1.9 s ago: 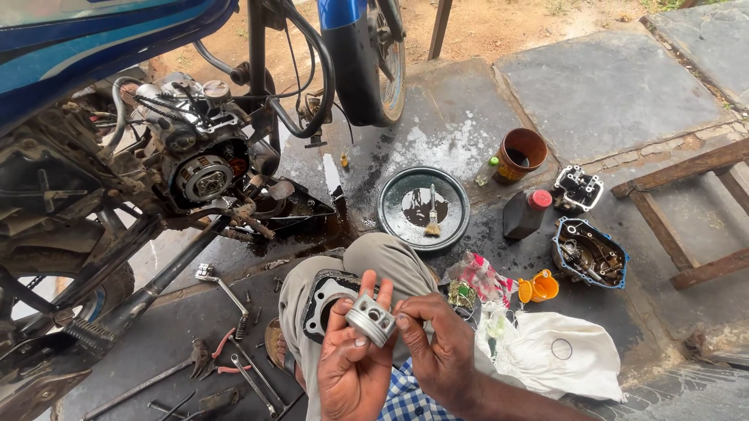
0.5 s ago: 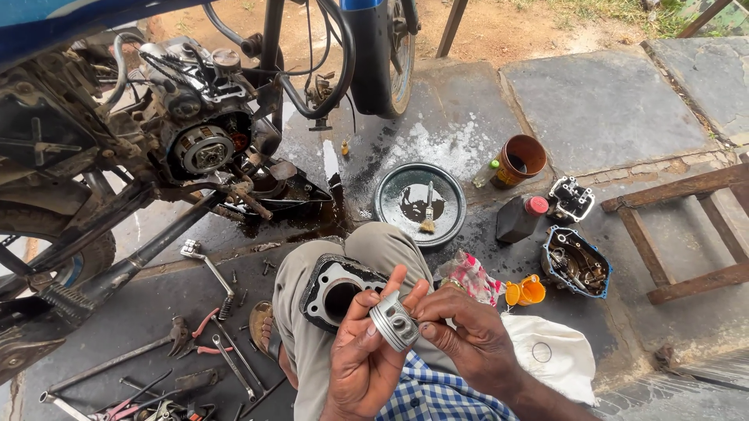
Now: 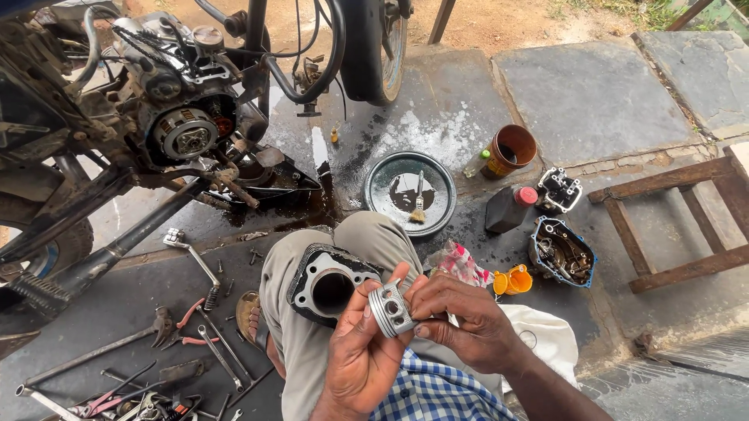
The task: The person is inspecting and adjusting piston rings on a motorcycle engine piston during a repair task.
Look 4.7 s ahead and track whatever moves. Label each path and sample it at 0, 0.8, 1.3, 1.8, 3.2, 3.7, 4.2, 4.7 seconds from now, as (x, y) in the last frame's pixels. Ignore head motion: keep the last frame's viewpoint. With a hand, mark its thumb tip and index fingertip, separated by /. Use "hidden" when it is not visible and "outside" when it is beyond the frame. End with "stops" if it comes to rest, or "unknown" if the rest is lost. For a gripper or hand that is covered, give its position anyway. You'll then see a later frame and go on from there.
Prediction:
silver engine piston with rings: (392, 310) (392, 314) (393, 308) (391, 307) (389, 322) stops
left hand: (369, 307)/(377, 286) (377, 329)/(372, 294) (386, 327)/(375, 271) (389, 328)/(369, 280) (391, 341)/(365, 318) (391, 344)/(367, 324) (390, 341)/(367, 313) (377, 343)/(370, 282)
right hand: (415, 336)/(414, 320) (421, 328)/(425, 317) (421, 316)/(429, 309) (426, 315)/(424, 296) (413, 353)/(411, 313) (409, 356)/(408, 311) (407, 354)/(408, 320) (418, 348)/(409, 302)

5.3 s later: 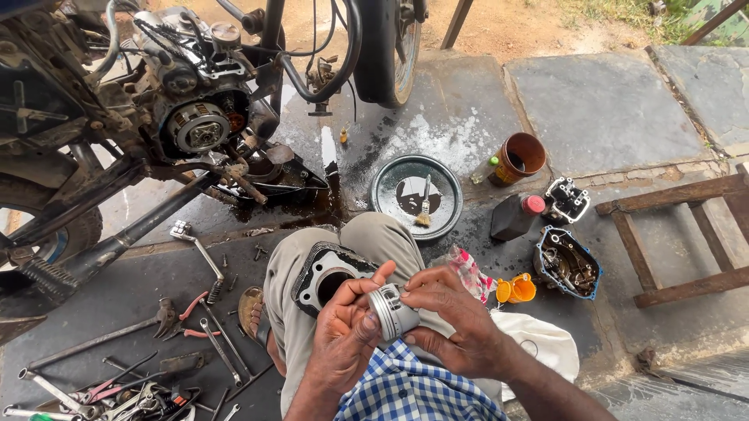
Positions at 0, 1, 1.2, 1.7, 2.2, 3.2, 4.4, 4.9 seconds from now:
silver engine piston with rings: (393, 311) (407, 307) (408, 311) (409, 297) (400, 299) (397, 299) (398, 278) (421, 271)
left hand: (369, 313)/(377, 286) (390, 321)/(391, 287) (389, 320)/(396, 292) (394, 302)/(393, 289) (391, 328)/(393, 266) (385, 346)/(386, 251) (409, 308)/(385, 256) (421, 307)/(413, 247)
right hand: (406, 348)/(400, 303) (433, 330)/(416, 283) (426, 346)/(410, 284) (413, 333)/(414, 281) (398, 327)/(424, 296) (412, 333)/(409, 268) (383, 310)/(425, 274) (425, 309)/(448, 283)

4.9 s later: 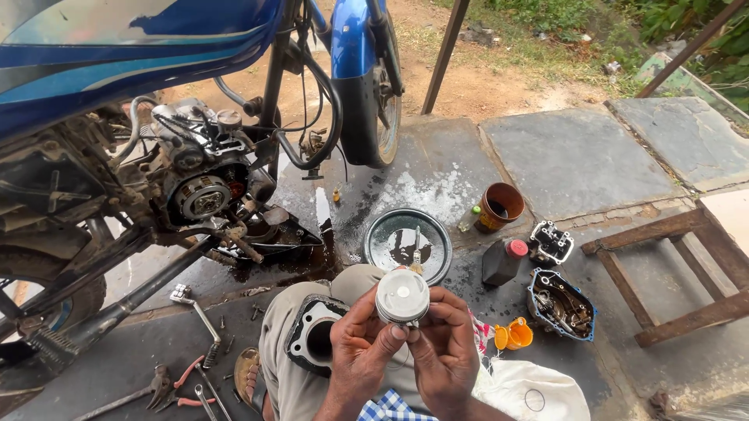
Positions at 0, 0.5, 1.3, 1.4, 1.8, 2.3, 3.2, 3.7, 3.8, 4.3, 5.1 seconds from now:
silver engine piston with rings: (403, 298) (408, 298) (415, 302) (414, 302) (409, 301) (406, 303) (412, 305) (412, 307) (413, 308) (415, 307) (409, 304)
left hand: (403, 330)/(395, 278) (404, 325)/(403, 283) (411, 331)/(407, 285) (411, 330)/(407, 283) (397, 319)/(410, 287) (406, 322)/(403, 288) (417, 332)/(404, 290) (421, 337)/(399, 294) (422, 337)/(400, 294) (424, 332)/(397, 290) (409, 326)/(400, 291)
right hand: (410, 336)/(428, 309) (437, 326)/(456, 284) (427, 331)/(421, 255) (433, 333)/(422, 255) (435, 327)/(429, 280) (435, 331)/(436, 297) (423, 332)/(421, 302) (424, 333)/(424, 289) (424, 334)/(423, 286) (422, 331)/(423, 280) (431, 327)/(435, 283)

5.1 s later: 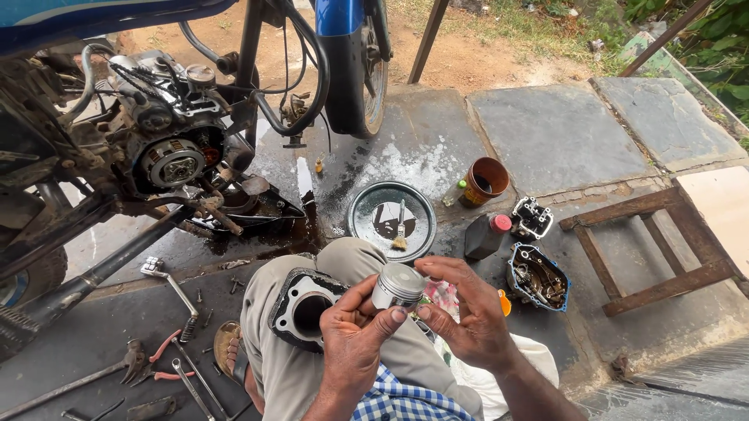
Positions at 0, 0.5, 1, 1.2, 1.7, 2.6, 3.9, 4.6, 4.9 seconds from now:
left hand: (399, 311)/(388, 274) (390, 305)/(398, 278) (392, 308)/(404, 283) (394, 307)/(406, 285) (400, 310)/(406, 282) (403, 311)/(385, 278) (399, 315)/(379, 285) stops
right hand: (422, 313)/(426, 267) (433, 302)/(430, 270) (433, 305)/(407, 249) (431, 306)/(403, 249) (434, 304)/(404, 250) (415, 304)/(420, 301) (408, 303)/(417, 298) stops

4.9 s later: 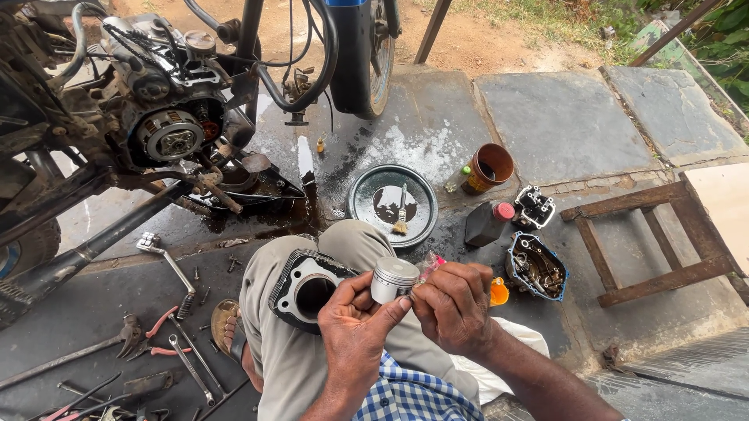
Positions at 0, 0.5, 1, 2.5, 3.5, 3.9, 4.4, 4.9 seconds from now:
right hand: (411, 294)/(419, 289) (419, 290)/(427, 273) (418, 291)/(425, 278) (414, 300)/(420, 287) (408, 292)/(415, 287) (411, 292)/(417, 289) stops

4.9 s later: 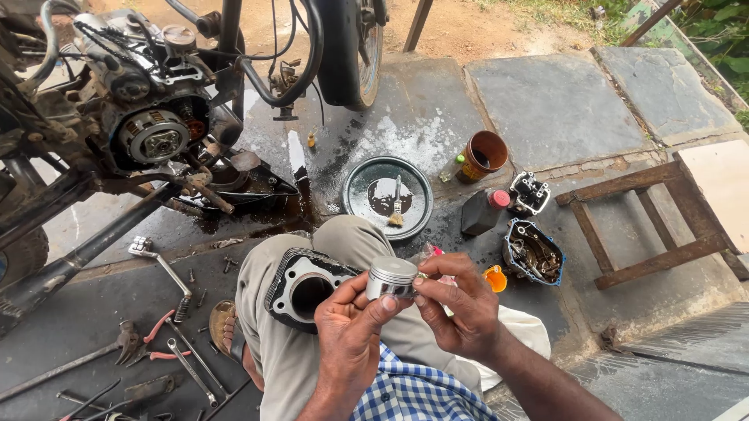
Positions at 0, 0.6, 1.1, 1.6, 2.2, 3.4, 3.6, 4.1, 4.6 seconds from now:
silver engine piston with rings: (391, 281) (394, 284) (396, 289) (396, 294) (397, 285) (375, 285) (375, 285) (351, 288) (365, 289)
left hand: (390, 298)/(388, 269) (380, 294)/(396, 283) (370, 294)/(398, 294) (359, 289)/(398, 294) (407, 306)/(378, 259) (341, 287)/(376, 278) (337, 286)/(366, 280) (323, 286)/(374, 278) (334, 289)/(373, 281)
right hand: (415, 296)/(418, 281) (428, 295)/(415, 286) (415, 303)/(413, 291) (408, 331)/(424, 284) (401, 312)/(429, 271) (402, 324)/(416, 282) (398, 324)/(405, 289) (413, 330)/(416, 281) (395, 314)/(403, 295)

